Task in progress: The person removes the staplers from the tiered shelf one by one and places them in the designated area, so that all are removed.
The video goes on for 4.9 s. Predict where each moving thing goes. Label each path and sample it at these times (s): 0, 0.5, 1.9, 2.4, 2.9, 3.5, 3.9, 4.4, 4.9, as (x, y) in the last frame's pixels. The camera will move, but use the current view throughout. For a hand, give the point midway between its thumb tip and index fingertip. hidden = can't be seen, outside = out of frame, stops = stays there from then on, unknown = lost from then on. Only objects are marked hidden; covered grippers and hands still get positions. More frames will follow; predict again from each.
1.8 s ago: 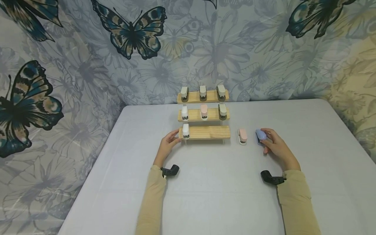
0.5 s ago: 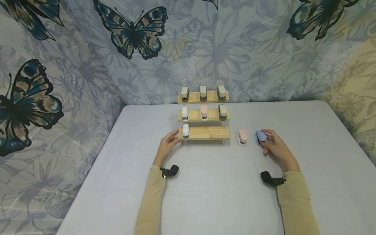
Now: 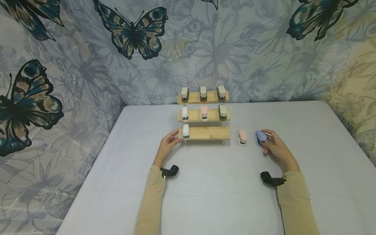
right hand: (268, 137) (270, 136) (272, 129) (271, 127) (266, 127) (254, 129) (250, 130) (247, 130) (239, 128)

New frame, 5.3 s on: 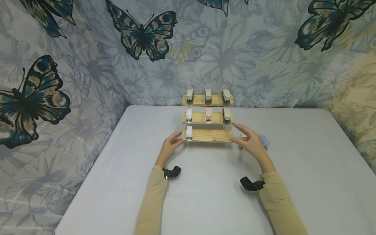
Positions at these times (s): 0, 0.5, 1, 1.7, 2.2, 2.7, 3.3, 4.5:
right hand: (237, 131) (232, 131) (225, 132) (217, 136) (211, 134) (205, 135) (201, 133) (191, 133)

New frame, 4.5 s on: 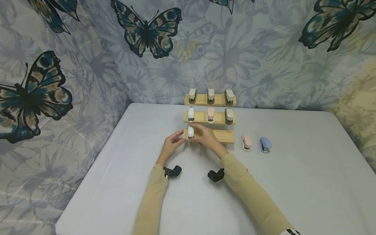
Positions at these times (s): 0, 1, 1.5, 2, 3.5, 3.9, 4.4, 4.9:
white mini stapler: (191, 133) (191, 134) (191, 135) (192, 136) (198, 138) (200, 140) (204, 141) (213, 144)
right hand: (194, 132) (197, 132) (197, 134) (199, 135) (204, 138) (207, 139) (211, 140) (219, 143)

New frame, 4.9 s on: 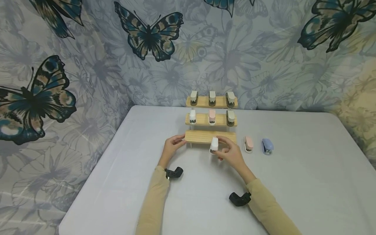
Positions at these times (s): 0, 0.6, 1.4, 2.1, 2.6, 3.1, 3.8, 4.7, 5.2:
white mini stapler: (214, 145) (219, 144) (225, 145) (229, 145) (235, 142) (244, 140) (262, 137) (275, 141) (280, 141)
right hand: (221, 145) (226, 143) (231, 144) (236, 144) (243, 141) (251, 138) (269, 136) (282, 140) (287, 140)

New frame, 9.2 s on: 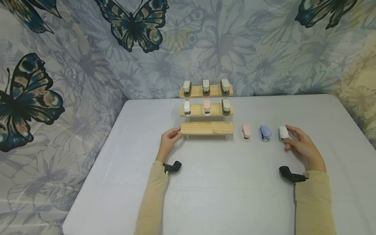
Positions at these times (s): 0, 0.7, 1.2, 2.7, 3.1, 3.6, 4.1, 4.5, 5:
right hand: (289, 132) (291, 132) (291, 132) (295, 127) (290, 123) (288, 120) (284, 118) (272, 112) (261, 109)

